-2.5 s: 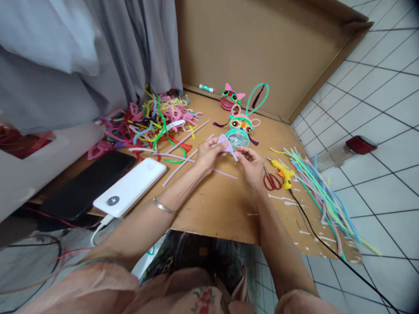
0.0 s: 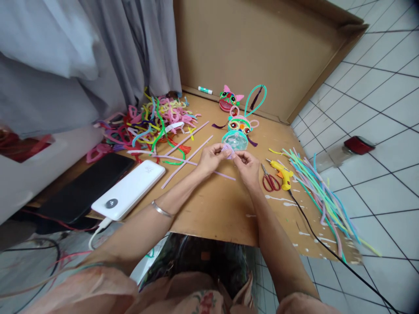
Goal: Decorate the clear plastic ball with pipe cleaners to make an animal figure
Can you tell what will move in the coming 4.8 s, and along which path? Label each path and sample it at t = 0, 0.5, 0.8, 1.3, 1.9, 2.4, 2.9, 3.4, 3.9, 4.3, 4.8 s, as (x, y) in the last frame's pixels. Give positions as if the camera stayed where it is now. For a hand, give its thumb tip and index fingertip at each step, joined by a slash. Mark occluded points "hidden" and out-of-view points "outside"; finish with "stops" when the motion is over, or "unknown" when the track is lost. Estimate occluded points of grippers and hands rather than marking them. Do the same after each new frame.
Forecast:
small lavender pipe cleaner piece: (228, 152) (230, 156) (228, 157) (229, 157) (234, 156) stops
right hand: (232, 154)/(232, 156) (235, 156)/(237, 160) (235, 156)/(236, 160) (234, 154)/(234, 159) (240, 154)/(242, 159) (242, 155)/(242, 158) (240, 150)/(239, 155) (239, 150)/(239, 155) stops

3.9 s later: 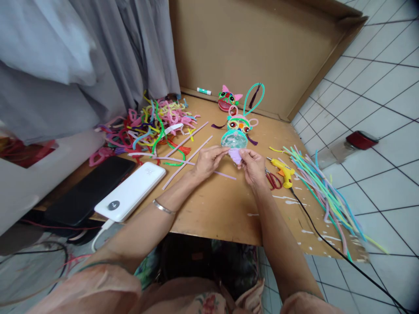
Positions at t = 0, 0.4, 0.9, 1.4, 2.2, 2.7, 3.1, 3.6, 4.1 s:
left hand: (228, 153)/(232, 151) (229, 155)/(232, 153) (228, 155)/(232, 153) (229, 153)/(232, 152) (225, 149)/(227, 148) (227, 146)/(227, 152) (231, 151)/(228, 155) (233, 154)/(228, 158) (233, 156)/(229, 159)

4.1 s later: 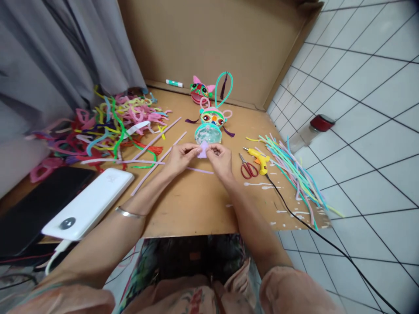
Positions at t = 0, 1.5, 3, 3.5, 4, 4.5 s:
left hand: (204, 150)/(202, 154) (206, 149)/(206, 153) (200, 145)/(204, 142) (202, 148)/(206, 147) stops
right hand: (206, 149)/(206, 151) (206, 143)/(210, 148) (209, 146)/(212, 151) (203, 148)/(207, 142) (201, 151)/(207, 141) (202, 150)/(213, 137)

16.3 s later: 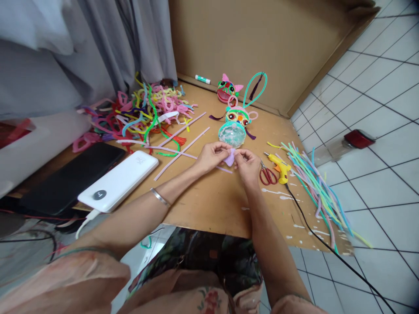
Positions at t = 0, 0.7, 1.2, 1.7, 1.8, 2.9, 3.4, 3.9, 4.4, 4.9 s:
left hand: (232, 153)/(232, 151) (234, 153)/(232, 151) (231, 151)/(227, 151) (231, 153)/(228, 154) (231, 153)/(227, 154) (233, 147)/(227, 150) (233, 150)/(232, 146) (233, 147)/(228, 150) stops

